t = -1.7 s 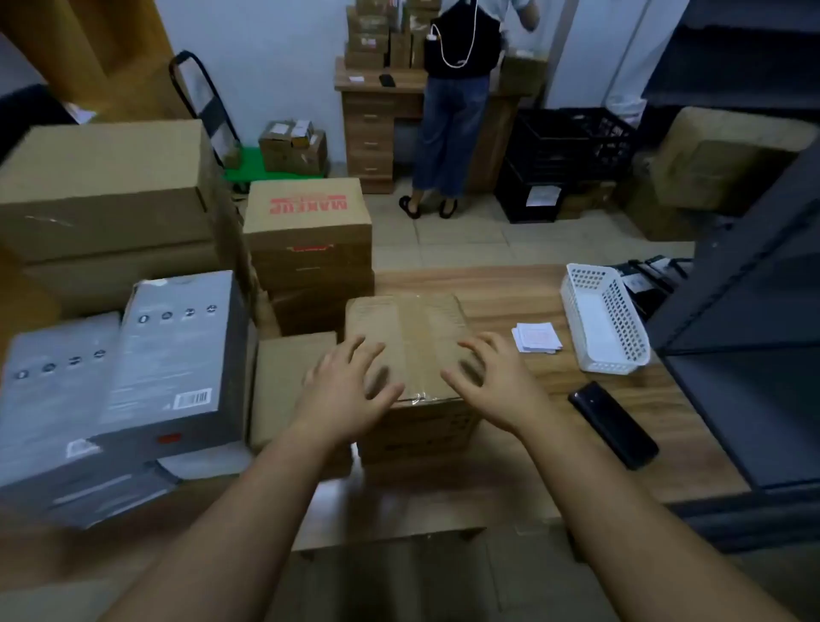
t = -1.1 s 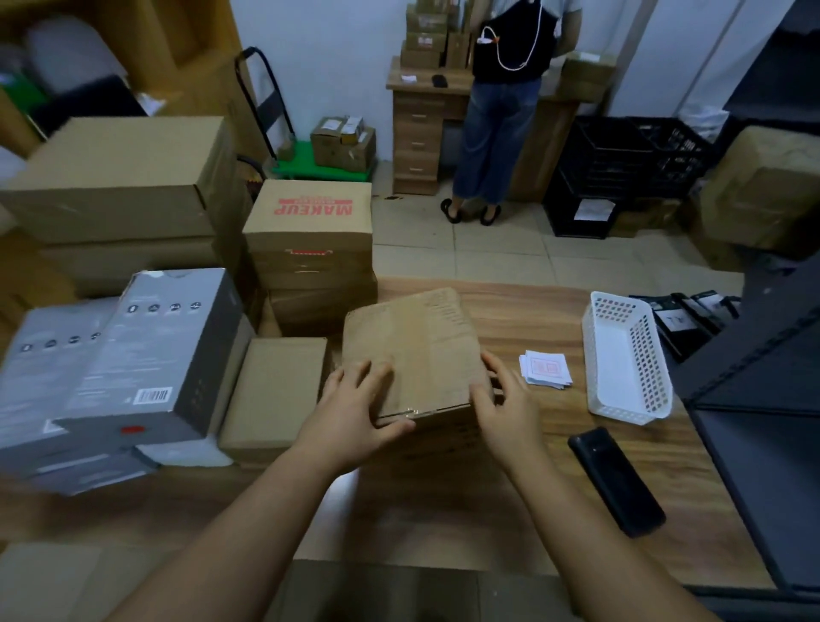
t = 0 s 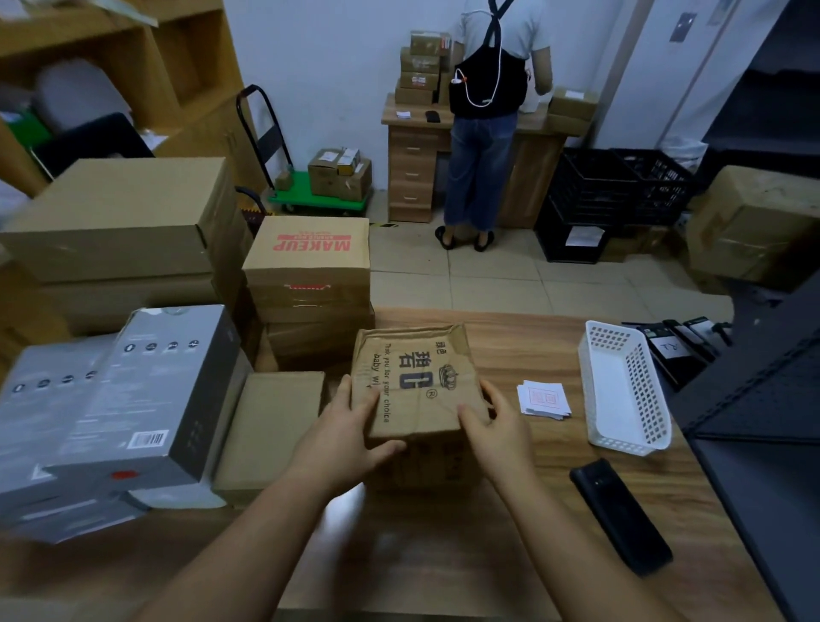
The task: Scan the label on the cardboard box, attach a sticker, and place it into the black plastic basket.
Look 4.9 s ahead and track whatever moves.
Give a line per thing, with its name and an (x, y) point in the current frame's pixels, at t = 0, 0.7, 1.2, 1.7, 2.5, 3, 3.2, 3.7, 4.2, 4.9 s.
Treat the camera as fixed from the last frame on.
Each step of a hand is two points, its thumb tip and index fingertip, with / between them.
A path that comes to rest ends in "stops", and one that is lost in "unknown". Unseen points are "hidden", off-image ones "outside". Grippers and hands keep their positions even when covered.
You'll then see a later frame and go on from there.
brown cardboard box with shipping label: (415, 398) (443, 392) (452, 391) (452, 391) (450, 399) (452, 396) (452, 394) (460, 394) (455, 382) (455, 384)
black handheld scanner: (620, 516) (620, 516) (609, 500) (605, 502) (556, 396) (576, 409) (575, 404) (582, 383) (598, 366) (605, 357)
left hand: (404, 440)/(376, 377) (432, 434)/(408, 387) (479, 429)/(443, 396) (475, 426)/(444, 392) (443, 420)/(424, 398) (446, 413)/(430, 410) (448, 418)/(425, 404) (454, 419)/(408, 376) (447, 409)/(403, 364) (451, 410)/(405, 363)
right hand: (459, 403)/(474, 376) (470, 413)/(481, 385) (605, 499)/(614, 467) (601, 523)/(611, 480) (570, 432)/(546, 386) (594, 430)/(577, 405) (596, 418)/(582, 405) (592, 393)/(583, 386) (600, 367)/(593, 362) (602, 353)/(598, 350)

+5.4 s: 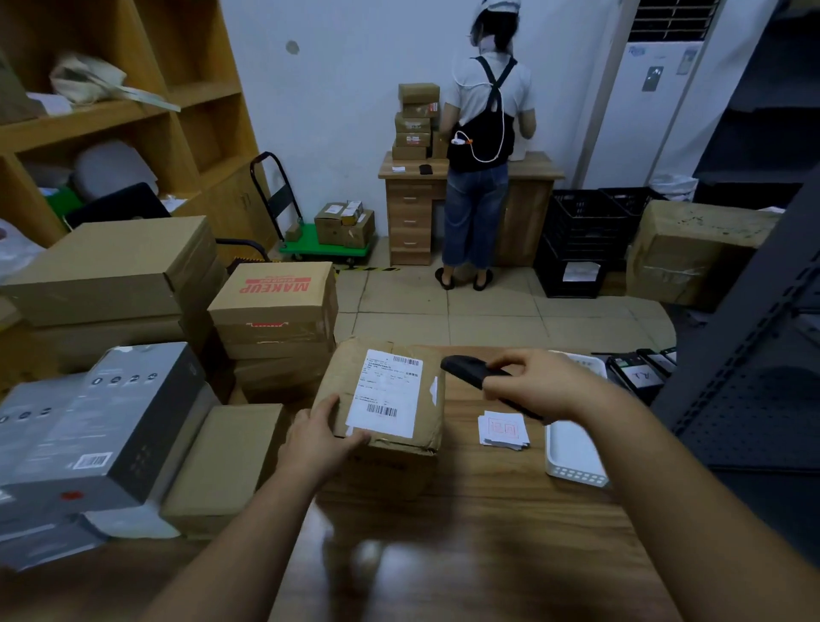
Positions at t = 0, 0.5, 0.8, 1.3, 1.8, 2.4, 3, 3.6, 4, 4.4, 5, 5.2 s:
black handheld scanner: (489, 382) (507, 467) (508, 510) stops
white sticker with red stamp: (505, 428) (505, 428) (505, 428) (505, 428) (494, 429) (497, 428) (414, 377) (352, 325) (368, 310) (371, 322) (354, 325) (363, 304)
left hand: (367, 429)/(332, 392) (411, 422)/(393, 394) (410, 423)/(392, 400) (381, 399)/(369, 382) (379, 400)/(368, 381) (380, 400)/(367, 382) (392, 369)/(387, 344) (330, 316)/(321, 312) (329, 311)/(337, 308) (357, 299)/(358, 307) (373, 292)/(365, 291) (368, 288)/(365, 274)
right hand: (483, 387)/(480, 365) (498, 497)/(510, 451) (502, 538)/(510, 491) (501, 436)/(499, 424) (494, 431)/(502, 415) (496, 416)/(493, 420) (415, 359)/(415, 346) (370, 338)/(366, 334) (384, 321)/(384, 322) (387, 295)/(384, 287) (386, 304)/(385, 304) (392, 295)/(391, 295)

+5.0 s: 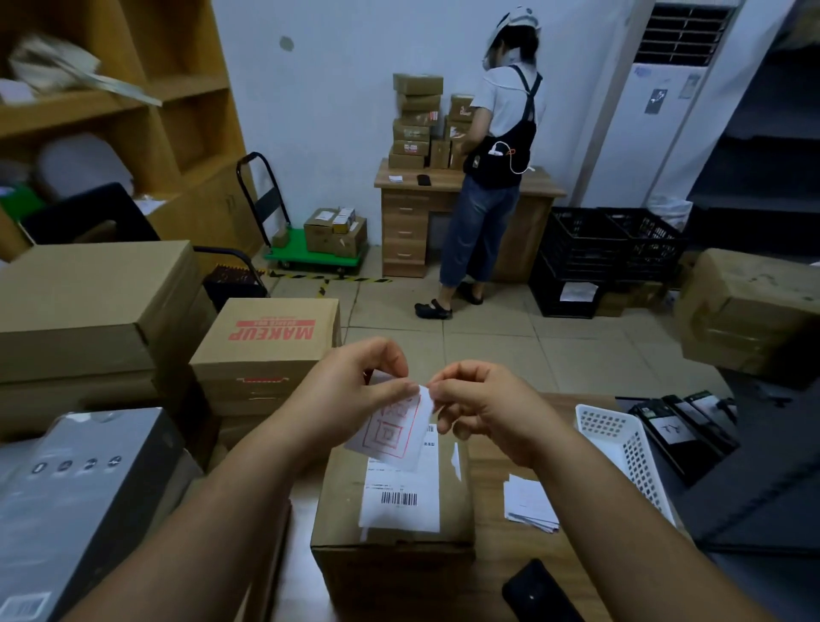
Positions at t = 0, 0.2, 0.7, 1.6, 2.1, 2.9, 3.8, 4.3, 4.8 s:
white sticker with red stamp: (391, 423) (401, 392) (408, 382) (431, 377) (429, 384) (567, 414) (554, 432) (493, 430) (407, 449)
white sticker backing paper: hidden hidden hidden hidden hidden (565, 446) (634, 515) (608, 512) (608, 512)
left hand: (416, 379)/(406, 379) (410, 374)/(406, 354) (440, 395)/(432, 349) (427, 382)/(435, 364) (427, 387)/(435, 371) (557, 411)/(559, 424) (532, 422)/(539, 432) (466, 428)/(471, 423) (385, 447)/(382, 440)
right hand: (432, 393)/(430, 393) (437, 377)/(436, 378) (435, 381)/(431, 373) (430, 382)/(427, 378) (431, 384)/(427, 388) (575, 423)/(572, 420) (639, 497)/(638, 486) (495, 489)/(512, 425) (424, 455)/(417, 458)

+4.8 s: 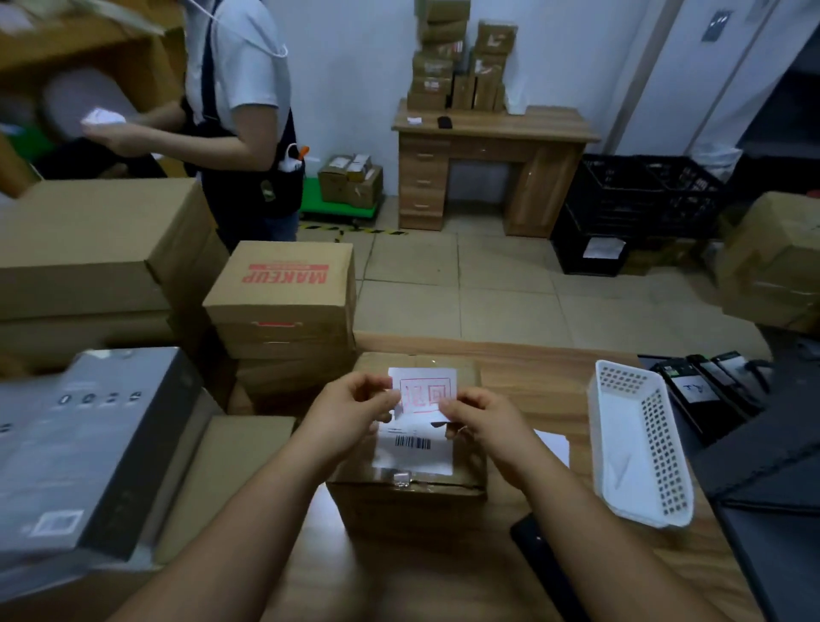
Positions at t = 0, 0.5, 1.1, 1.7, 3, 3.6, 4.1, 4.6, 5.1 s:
brown cardboard box with shipping label: (410, 446) (410, 446) (410, 446) (410, 446) (410, 446) (410, 446) (413, 433) (419, 416) hidden
white sticker with red stamp: (422, 395) (402, 399) (361, 430) (353, 436) (350, 438) (354, 441) hidden hidden hidden
left hand: (398, 392)/(396, 385) (370, 395)/(371, 398) (335, 440)/(333, 424) (326, 445)/(319, 425) (340, 435)/(343, 410) (341, 449)/(344, 423) (379, 490)/(364, 440) (381, 553)/(338, 464) unknown
right hand: (438, 402)/(432, 404) (419, 402)/(422, 413) (380, 434)/(389, 438) (364, 441)/(379, 432) (363, 439)/(370, 409) (366, 450)/(373, 414) (440, 512)/(469, 428) (474, 526)/(498, 441) unknown

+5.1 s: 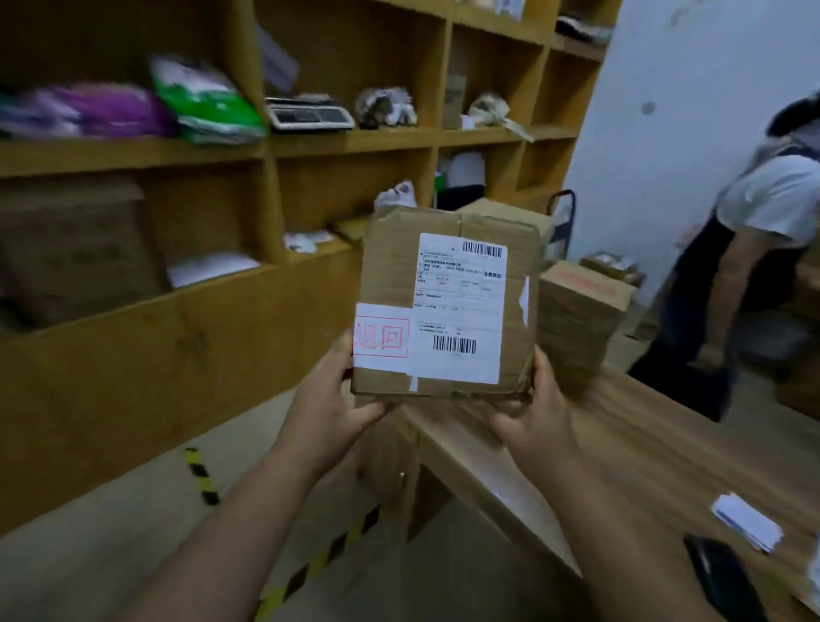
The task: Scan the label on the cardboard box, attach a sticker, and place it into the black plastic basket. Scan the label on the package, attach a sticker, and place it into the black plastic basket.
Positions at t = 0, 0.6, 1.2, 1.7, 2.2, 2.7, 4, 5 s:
brown cardboard box with shipping label: (447, 304) outside hidden hidden outside outside hidden hidden
left hand: (399, 404)/(383, 332) outside unknown
right hand: (471, 405)/(515, 339) outside unknown

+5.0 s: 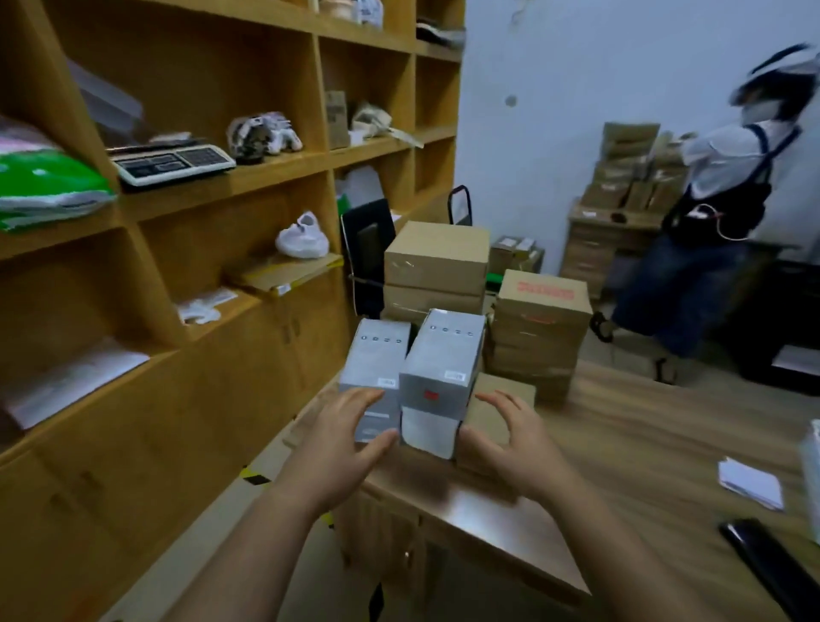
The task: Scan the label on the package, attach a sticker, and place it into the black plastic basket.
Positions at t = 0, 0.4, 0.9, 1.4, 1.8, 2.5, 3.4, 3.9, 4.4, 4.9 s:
black handheld scanner: (773, 567) (773, 567) (773, 567) (773, 567) (773, 567) (773, 567) (773, 548) (782, 507) (769, 528) (740, 553)
gray product box: (443, 362) (443, 362) (445, 357) (557, 371) (619, 456) (651, 459) stops
left hand: (396, 427)/(383, 384) (412, 362)/(409, 335) (423, 377)/(419, 342) (542, 411)/(530, 358) (622, 496)/(601, 432) (651, 502)/(643, 455) (647, 513)/(624, 462) (644, 496)/(614, 458) (644, 495)/(628, 469) (653, 488)/(627, 453)
right hand: (463, 425)/(476, 386) (454, 372)/(470, 350) (445, 369)/(464, 350) (570, 410)/(583, 384) (643, 504)/(648, 474) (671, 490)/(678, 464) (765, 561)/(768, 528) (778, 504)/(750, 480) (761, 537)/(757, 505) (740, 504)/(746, 493)

